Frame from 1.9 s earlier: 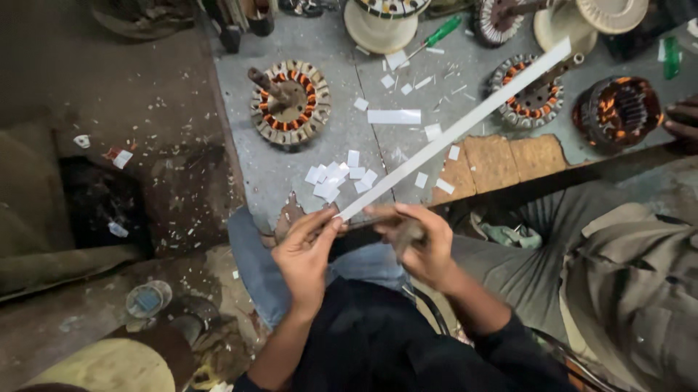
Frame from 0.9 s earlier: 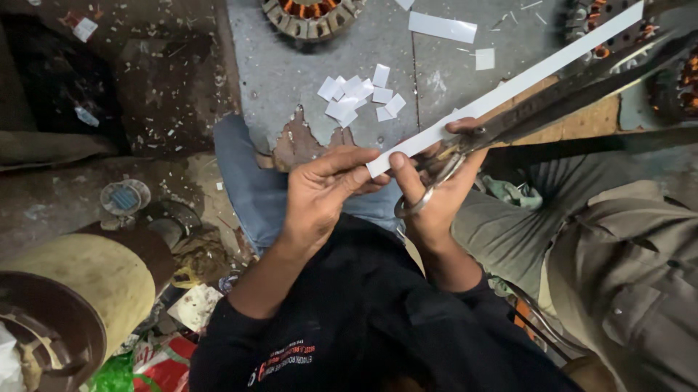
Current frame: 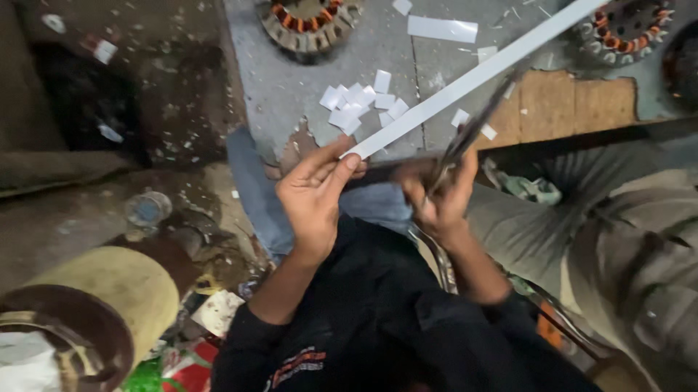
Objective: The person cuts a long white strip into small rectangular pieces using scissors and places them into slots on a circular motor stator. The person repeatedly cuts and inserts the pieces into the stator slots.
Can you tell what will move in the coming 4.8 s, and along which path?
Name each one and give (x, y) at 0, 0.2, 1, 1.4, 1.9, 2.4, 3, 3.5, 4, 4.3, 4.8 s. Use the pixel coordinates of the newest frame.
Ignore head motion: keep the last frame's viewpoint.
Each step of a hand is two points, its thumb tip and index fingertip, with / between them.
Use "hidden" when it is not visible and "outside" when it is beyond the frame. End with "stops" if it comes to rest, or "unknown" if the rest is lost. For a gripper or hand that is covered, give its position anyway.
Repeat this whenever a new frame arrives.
large metal scissors: (458, 147) (406, 217) (390, 200) (448, 64) (473, 59) (585, 3) (527, 44) stops
long white strip: (471, 79) (480, 78) (484, 58) (484, 58) (584, 45) outside outside (543, 3) stops
small white rectangular piece: hidden hidden (371, 164) (365, 176) (382, 206) outside (408, 330) (390, 229) (381, 185) (387, 189) hidden
left hand: (349, 161)/(345, 142) (351, 158)/(347, 140) (363, 170)/(363, 159) (362, 179)/(359, 168) (375, 208)/(373, 199) outside (383, 317)/(381, 319) (335, 160)/(332, 153) (370, 177)/(387, 171) (371, 182)/(391, 176) (370, 184)/(384, 180)
right hand: (407, 183)/(461, 136) (405, 266)/(410, 201) (392, 248)/(388, 193) (474, 90)/(477, 52) (500, 78)/(535, 35) (558, 54)/outside (532, 101)/(547, 58) (397, 148)/(419, 101) (366, 138)/(352, 98) (398, 159)/(392, 131) (356, 164)/(351, 124)

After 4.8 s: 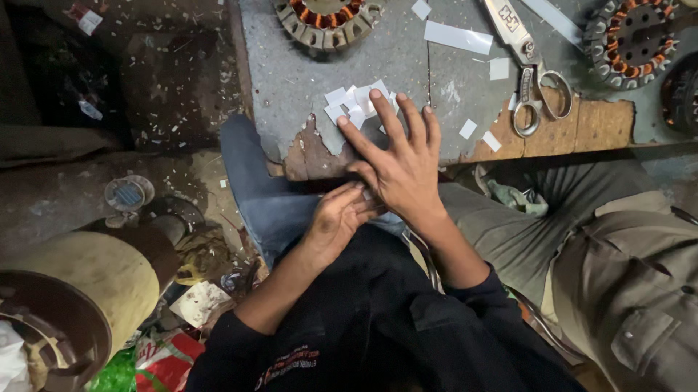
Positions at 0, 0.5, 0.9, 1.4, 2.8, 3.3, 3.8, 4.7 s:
bunch of small white rectangular pieces: (358, 103) (358, 103) (358, 103) (358, 103) (358, 103) (339, 105) (380, 150) (388, 200)
small white rectangular piece: hidden hidden hidden (371, 196) hidden (366, 221) hidden hidden
right hand: (348, 163)/(345, 121) (356, 166)/(355, 126) (355, 167)/(356, 126) (370, 158)/(375, 119) (428, 139)/(420, 119) (339, 148)/(324, 112) (397, 193)/(383, 166) (521, 174)/(516, 153)

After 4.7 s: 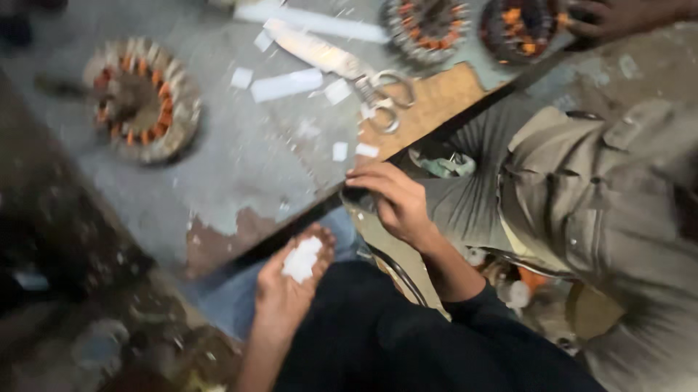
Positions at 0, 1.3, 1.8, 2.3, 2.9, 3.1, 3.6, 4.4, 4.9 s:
copper-wound stator with shaft: (140, 100) (140, 100) (140, 100) (140, 103) (141, 107) (234, 177) (220, 192) (214, 185) (220, 170)
right hand: (379, 186)/(356, 176) (448, 101)/(446, 92) (441, 108)/(435, 97) (437, 122)/(431, 111) (464, 105)/(481, 79) (349, 216)/(395, 115) (192, 235)/(230, 116) (396, 109)/(391, 91) (329, 18)/outside

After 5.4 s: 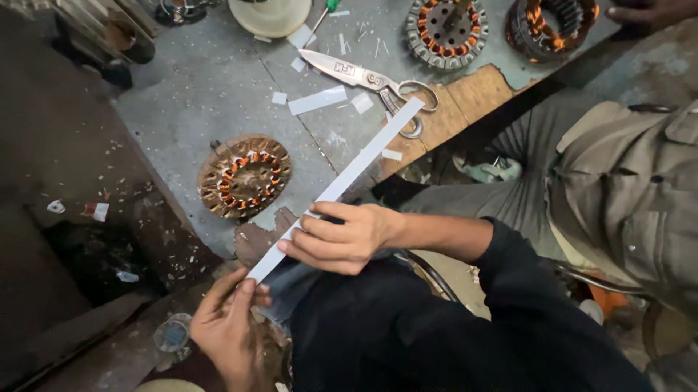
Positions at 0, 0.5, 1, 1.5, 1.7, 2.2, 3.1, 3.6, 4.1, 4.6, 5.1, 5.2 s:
large metal scissors: (371, 79) (371, 79) (371, 79) (371, 79) (371, 79) (371, 79) (371, 79) (371, 79) (370, 79) (423, 192) (351, 269) (344, 268)
long white strip: (336, 191) (385, 209) (361, 189) (318, 194) (328, 198) (191, 267) (380, 209) (105, 235) (160, 189) (332, 142) (344, 156) (331, 159)
left hand: (248, 282)/(239, 268) (281, 279)/(277, 270) (260, 275)/(246, 277) (266, 249)/(258, 239) (275, 252)/(274, 237) (219, 262)/(206, 249) (281, 253)/(276, 245) outside/(57, 373) (125, 317)/(107, 317) (270, 249)/(263, 236) (276, 245)/(263, 229) (276, 244)/(262, 229)
right hand: (297, 250)/(276, 244) (300, 271)/(286, 267) (308, 231)/(315, 218) (318, 214)/(322, 200) (325, 219)/(322, 218) (304, 264)/(278, 226) (299, 246)/(295, 236) (428, 109)/(431, 99) (406, 116)/(395, 66) (400, 235)/(412, 196) (365, 306)/(345, 251) (358, 306)/(338, 250)

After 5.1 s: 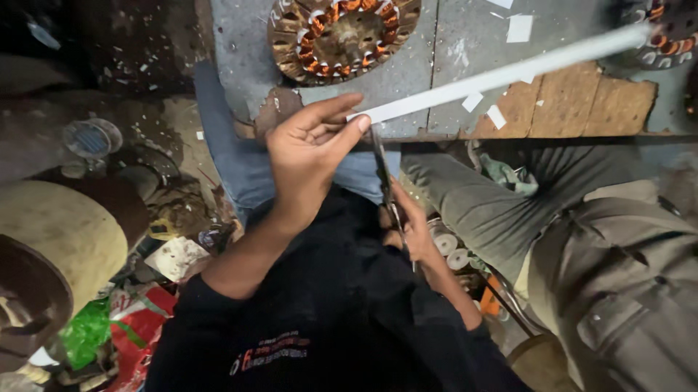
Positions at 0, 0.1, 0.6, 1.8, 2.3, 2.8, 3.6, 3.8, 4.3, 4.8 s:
large metal scissors: (388, 196) (382, 191) (377, 179) (547, 42) stops
long white strip: (499, 77) (480, 71) (527, 68) stops
copper-wound stator with shaft: (345, 30) (345, 30) (345, 30) (345, 30) (345, 30) (345, 30) (379, 65) (385, 70) (392, 99) (382, 83)
left hand: (362, 125)/(356, 97) (361, 124)/(354, 95) (360, 120)/(355, 92) (315, 92)/(319, 103) (312, 86)/(313, 92) unknown
right hand: (385, 239)/(386, 173) (380, 236)/(380, 168) (361, 220)/(370, 162) (430, 176)/(436, 160) (420, 182)/(424, 164) (450, 184)/(463, 166) (408, 76)/(423, 61) (413, 79)/(429, 72) (410, 120)/outside (398, 108)/outside

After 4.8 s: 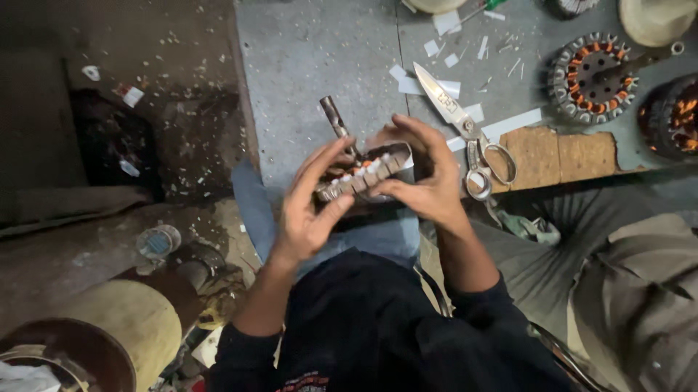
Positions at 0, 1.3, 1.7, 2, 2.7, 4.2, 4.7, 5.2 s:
large metal scissors: (465, 125) (465, 125) (487, 141) (489, 154) (372, 205) (465, 180) (459, 187) (459, 190)
long white strip: (487, 133) (487, 133) (487, 133) (487, 133) (487, 133) (454, 156) (442, 164) (446, 163)
copper-wound stator with shaft: (364, 174) (370, 128) (356, 77) (331, 87) stops
small white rectangular piece: hidden (364, 54) (358, 72) (288, 210) hidden hidden hidden hidden
left hand: (347, 195)/(343, 154) (355, 56)/(365, 44) (321, 75)/(323, 72) (283, 203)/(283, 192) (357, 215)/(350, 199) (359, 224)/(367, 206) (359, 232)/(359, 220) (356, 229)/(356, 210)
right hand: (371, 190)/(398, 116) (438, 181)/(457, 155) (492, 193)/(512, 151) (451, 188)/(479, 157) (397, 202)/(405, 178) (380, 211)/(420, 190) (377, 218)/(419, 195) (376, 219)/(418, 199)

